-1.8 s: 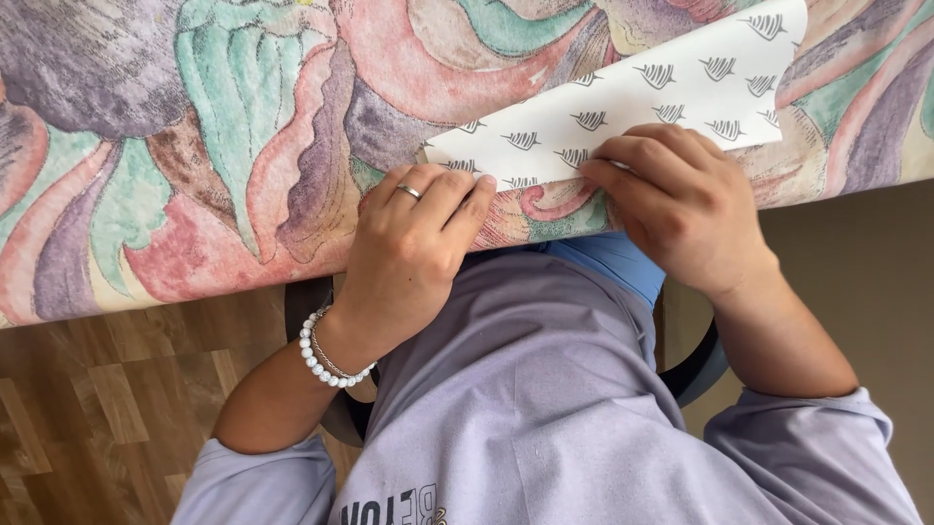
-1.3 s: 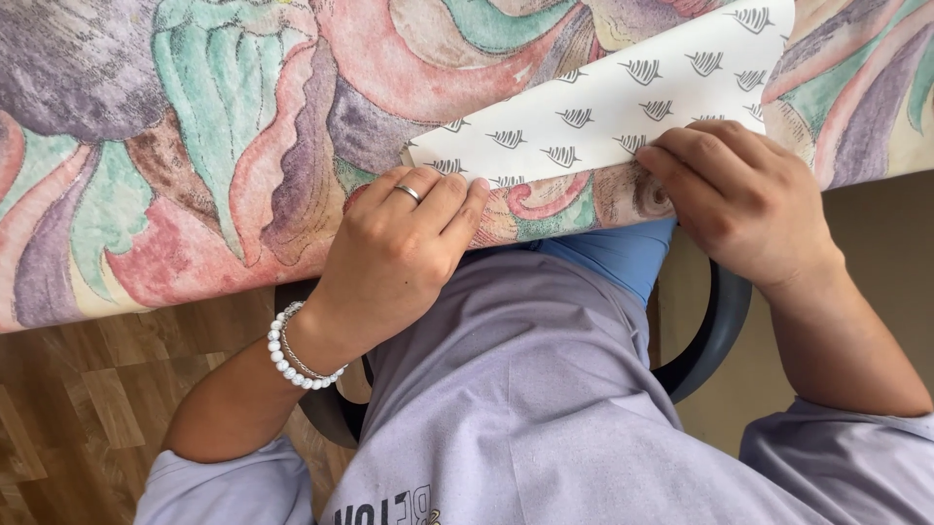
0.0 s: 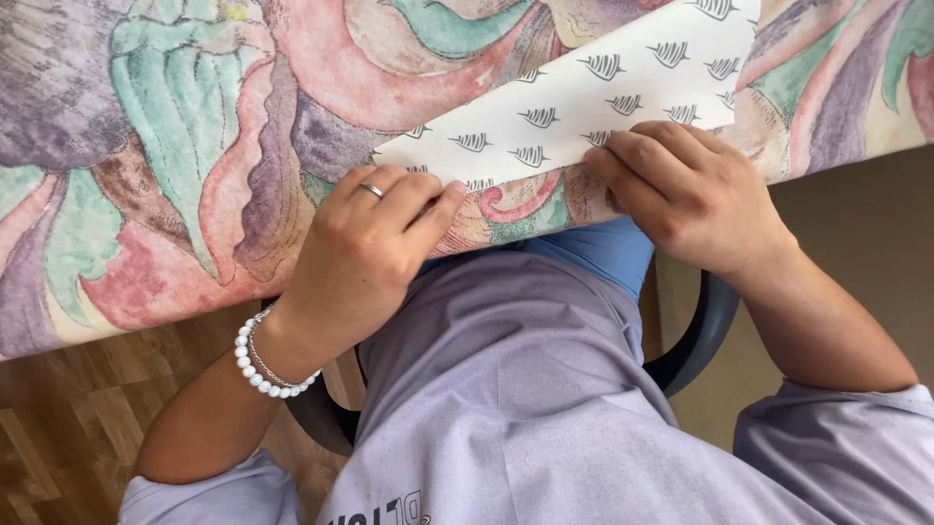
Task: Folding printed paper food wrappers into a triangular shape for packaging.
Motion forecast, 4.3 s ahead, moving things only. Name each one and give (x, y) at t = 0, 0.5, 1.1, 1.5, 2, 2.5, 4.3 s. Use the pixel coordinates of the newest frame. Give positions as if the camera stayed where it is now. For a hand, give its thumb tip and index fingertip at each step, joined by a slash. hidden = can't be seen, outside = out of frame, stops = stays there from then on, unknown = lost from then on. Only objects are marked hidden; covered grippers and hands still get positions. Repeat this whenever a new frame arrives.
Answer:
left hand: (438, 199)/(458, 192) (435, 201)/(458, 188) (433, 197)/(452, 197) (415, 196)/(428, 193) (414, 200)/(420, 191) (405, 205)/(436, 166) (417, 209)/(502, 167)
right hand: (614, 151)/(597, 152) (636, 141)/(615, 147) (570, 168)/(562, 164) (531, 168)/(523, 172) (540, 168)/(533, 167) (548, 169)/(543, 164) outside/(814, 23)

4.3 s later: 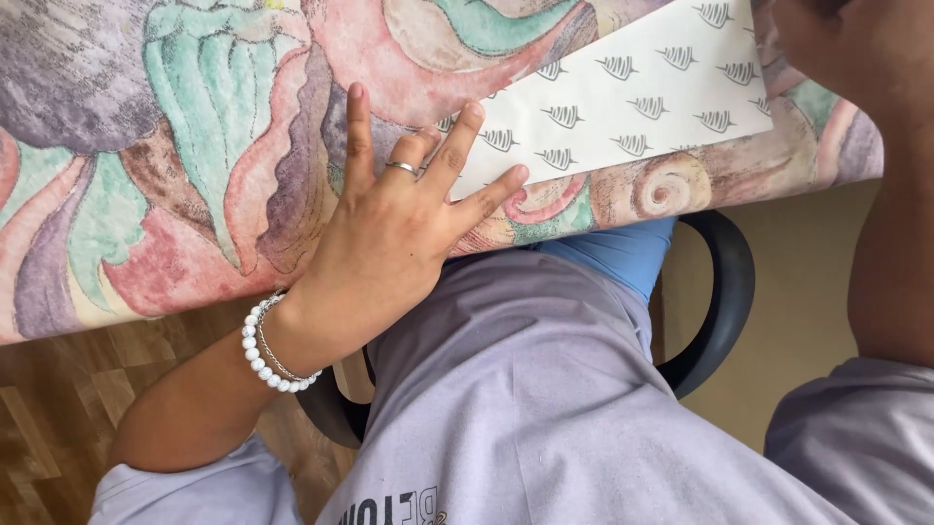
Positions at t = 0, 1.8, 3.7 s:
folded white leaf-print wrapper: (613, 99) (645, 81) hidden
left hand: (439, 206)/(527, 167) (545, 107)/(543, 36) unknown
right hand: outside/(845, 33) outside/(799, 27) outside

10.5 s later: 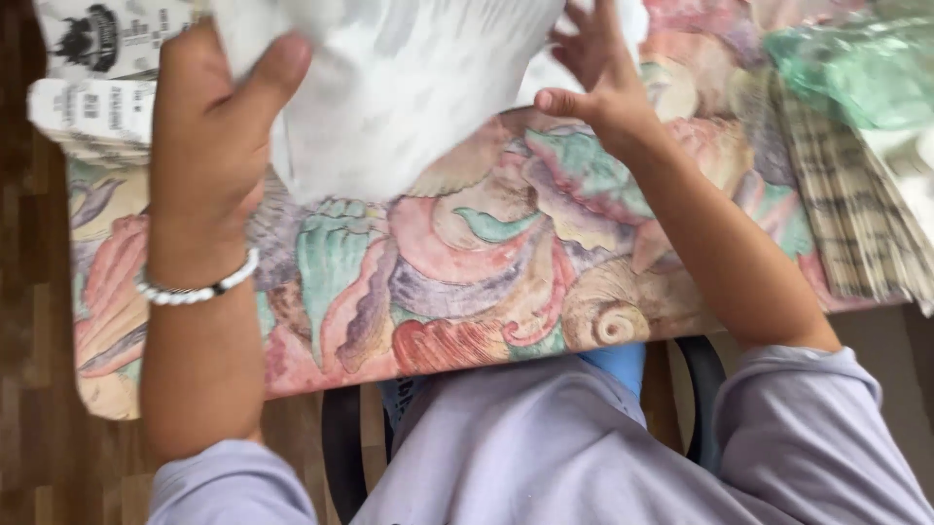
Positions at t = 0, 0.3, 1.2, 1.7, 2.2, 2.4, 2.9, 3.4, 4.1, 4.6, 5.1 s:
white wrapper sheet with logo: (401, 73) (443, 156) (493, 216) (506, 242) (506, 231) (509, 223) (513, 252) (519, 233) (520, 246) (525, 234) (527, 244)
left hand: (313, 60)/(313, 17) (353, 152)/(350, 113) (390, 240)/(381, 218) (401, 258)/(390, 276) (391, 255)/(392, 243) (419, 268)/(409, 242) (413, 267)/(419, 245) (414, 282)/(415, 257) (403, 277)/(390, 243) (401, 267)/(407, 263) (425, 275)/(423, 256)
right hand: (538, 103)/outside (556, 175)/(576, 102) (604, 241)/(676, 175) (634, 251)/(708, 193) (638, 255)/(684, 225) (630, 256)/(663, 261) (645, 254)/(694, 221) (636, 270)/(717, 219) (629, 256)/(713, 216) (639, 250)/(727, 207) (638, 253)/(721, 218)

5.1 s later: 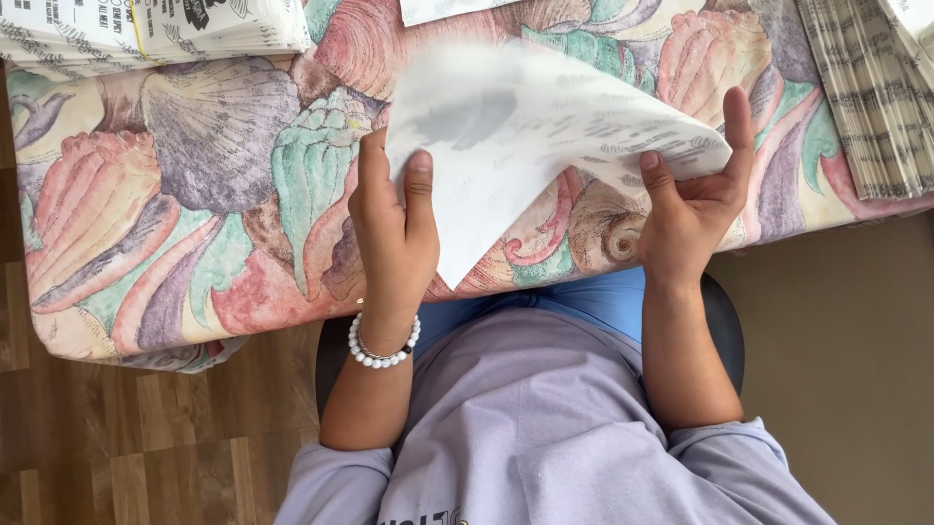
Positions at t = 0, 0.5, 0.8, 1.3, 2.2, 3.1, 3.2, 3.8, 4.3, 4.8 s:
white wrapper sheet with logo: (525, 131) (532, 145) (528, 121) (534, 162) (534, 131) (521, 111) (519, 105) (508, 120) (504, 115) (506, 135)
left hand: (410, 156)/(408, 143) (411, 152)/(413, 139) (405, 172)/(400, 151) (401, 167)/(401, 162) (406, 170)/(408, 170) (399, 135)/(393, 160) (394, 137)/(384, 138) (370, 154)/(372, 135) (381, 155)/(387, 147) (390, 164)/(401, 174)
right hand: (649, 149)/(742, 96) (657, 142)/(748, 82) (646, 160)/(731, 107) (647, 158)/(731, 105) (659, 128)/(750, 42) (636, 130)/(676, 1) (645, 126)/(683, 27) (636, 123)/(687, 74) (601, 95)/(628, 18) (584, 40)/(590, 47)

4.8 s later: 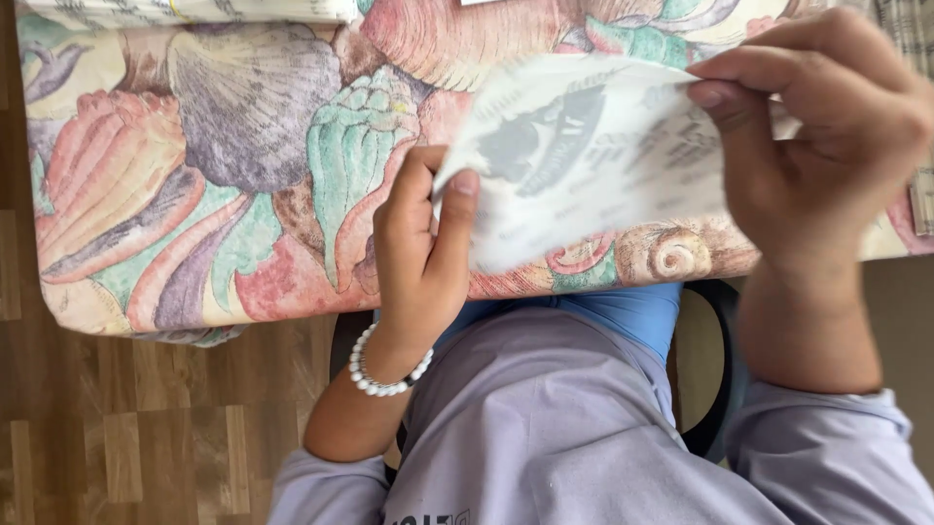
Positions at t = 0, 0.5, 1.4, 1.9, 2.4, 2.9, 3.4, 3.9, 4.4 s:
white wrapper sheet with logo: (591, 153) (588, 180) (572, 189) (565, 172) (556, 182) (593, 186) (592, 194) (596, 186) (588, 199)
left hand: (464, 175)/(468, 183) (503, 74)/(511, 75) (495, 73)/(500, 75) (500, 72)/(471, 96) (455, 60)/(440, 60) (494, 126)/(532, 87) (495, 126)/(538, 84) (495, 129)/(551, 93) (494, 136)/(566, 101)
right hand: (691, 58)/(696, 66) (588, 86)/(578, 88) (599, 113)/(568, 91) (602, 117)/(554, 101) (602, 114)/(535, 98) (661, 98)/(587, 97) (697, 123)/(644, 113) (697, 131)/(626, 114) (689, 133)/(626, 116)

